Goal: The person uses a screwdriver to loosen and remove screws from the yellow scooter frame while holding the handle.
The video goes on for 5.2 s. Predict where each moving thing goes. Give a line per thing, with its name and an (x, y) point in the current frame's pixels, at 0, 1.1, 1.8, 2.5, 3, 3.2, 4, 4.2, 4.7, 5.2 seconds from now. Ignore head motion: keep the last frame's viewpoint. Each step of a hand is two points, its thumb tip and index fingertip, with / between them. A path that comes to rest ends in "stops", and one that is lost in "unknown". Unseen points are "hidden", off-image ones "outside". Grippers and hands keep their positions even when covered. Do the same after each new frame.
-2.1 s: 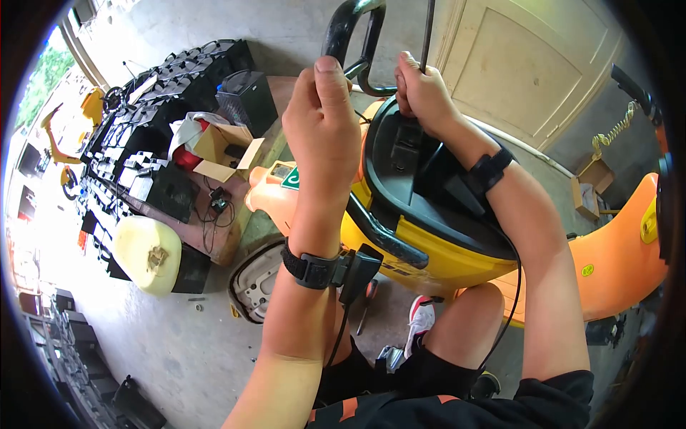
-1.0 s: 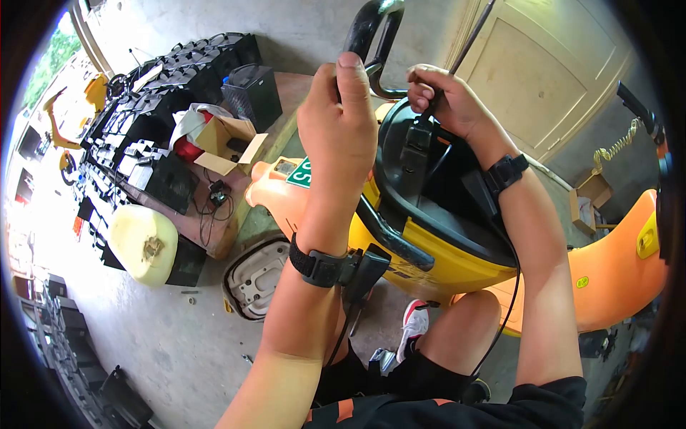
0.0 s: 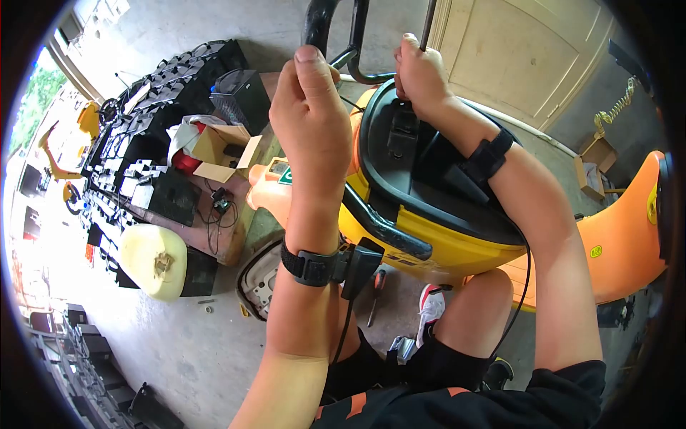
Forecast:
long metal screwdriver: (424, 45) (425, 54) (410, 44) (426, 36) (421, 44) (425, 48) (419, 52) (424, 51) (427, 44) (420, 45)
right hand: (403, 37)/(393, 62) (396, 45)/(394, 74) (392, 38)/(392, 75) (400, 32)/(406, 62) (394, 38)/(373, 70) (399, 37)/(375, 76) (407, 29)/(397, 64) (410, 33)/(398, 64) (393, 45)/(401, 72) (391, 40)/(369, 72)

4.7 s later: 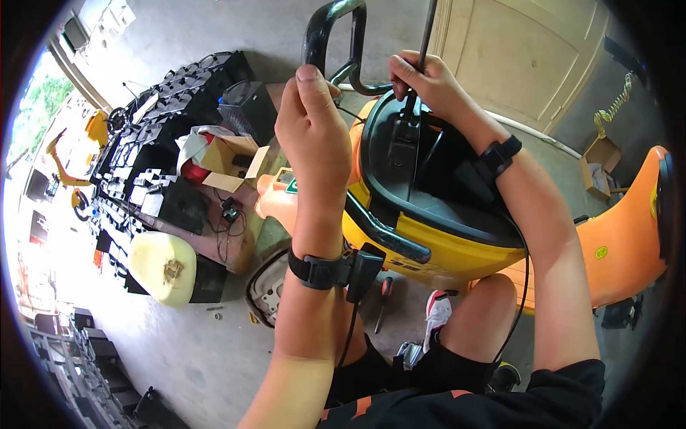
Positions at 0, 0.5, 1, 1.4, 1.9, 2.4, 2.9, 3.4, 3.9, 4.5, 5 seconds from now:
right hand: (390, 58)/(400, 84) (389, 53)/(369, 85) (384, 54)/(398, 86) (405, 47)/(398, 77) (390, 52)/(393, 79) (398, 51)/(384, 83) (395, 49)/(396, 95) (404, 42)/(400, 79) (394, 50)/(398, 76) (392, 51)/(374, 68) (396, 51)/(368, 73)

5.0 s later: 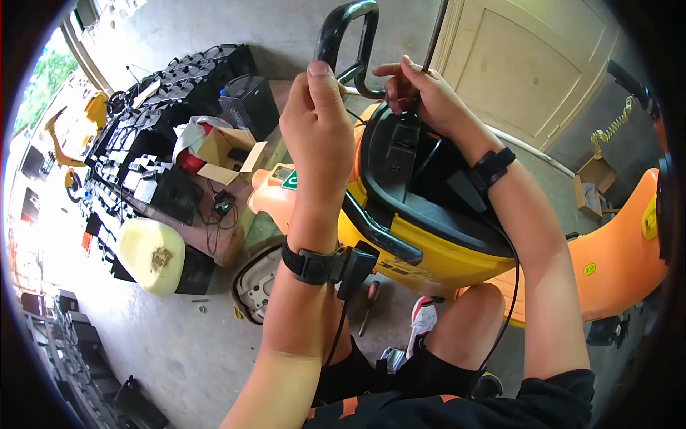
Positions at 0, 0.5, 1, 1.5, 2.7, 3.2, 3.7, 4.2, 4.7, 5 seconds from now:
long metal screwdriver: (429, 60) (432, 59) (423, 57) (437, 56) (435, 61) (440, 47) (428, 46) (412, 50) (422, 51) (427, 52)
left hand: (310, 64)/(342, 95) (311, 64)/(343, 94) (312, 64)/(341, 94) (327, 65)/(336, 102) (313, 70)/(334, 90) (381, 63)/(394, 56) (425, 99)/(429, 89) (427, 71)/(430, 86) (436, 76)/(422, 86) (437, 71)/(434, 90)
right hand: (403, 57)/(374, 76) (401, 58)/(376, 92) (398, 52)/(399, 88) (417, 54)/(410, 78) (402, 70)/(397, 80) (441, 48)/(429, 49) (439, 50)/(430, 50) (458, 47)/(452, 41) (460, 46)/(448, 43) (441, 48)/(432, 43)

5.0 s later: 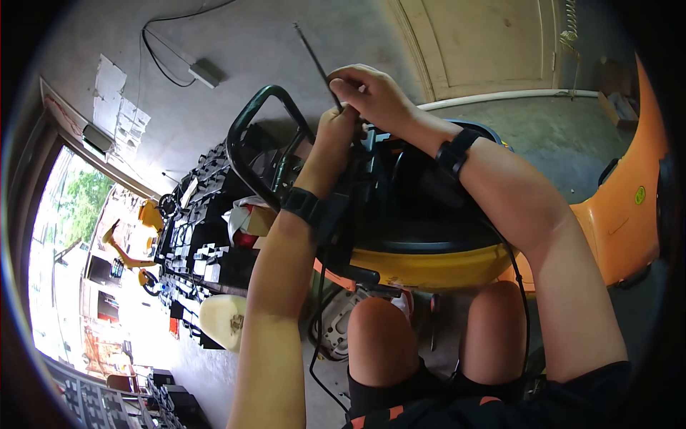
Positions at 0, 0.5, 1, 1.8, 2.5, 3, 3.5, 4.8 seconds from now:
left hand: (356, 99)/(362, 117) (345, 96)/(362, 103) (355, 104)/(360, 115) (352, 101)/(356, 116) (353, 106)/(359, 109) (354, 101)/(364, 113) (354, 100)/(360, 116) (349, 93)/(362, 101)
right hand: (332, 86)/(332, 82) (326, 97)/(324, 90) (326, 96)/(319, 96) (325, 93)/(324, 99) (326, 95)/(320, 95) (328, 86)/(321, 96) (328, 87)/(316, 89) (324, 94)/(312, 88)

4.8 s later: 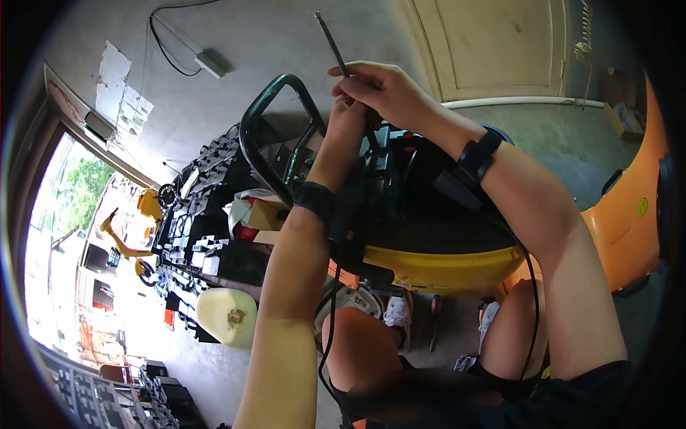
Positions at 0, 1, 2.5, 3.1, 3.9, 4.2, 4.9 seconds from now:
long metal screwdriver: (347, 77) (349, 80) (353, 90) (351, 78) (349, 82) (346, 81) (341, 77)
left hand: (367, 87)/(380, 96) (380, 120)/(380, 115) (374, 98)/(372, 114) (370, 95)/(381, 110) (371, 94)/(378, 113) (375, 111)/(381, 114) (370, 102)/(361, 117)
right hand: (343, 85)/(330, 79) (342, 80)/(335, 77) (343, 86)/(335, 78) (346, 82)/(346, 81) (347, 85)/(346, 84) (346, 85)/(348, 86) (343, 93)/(339, 91)

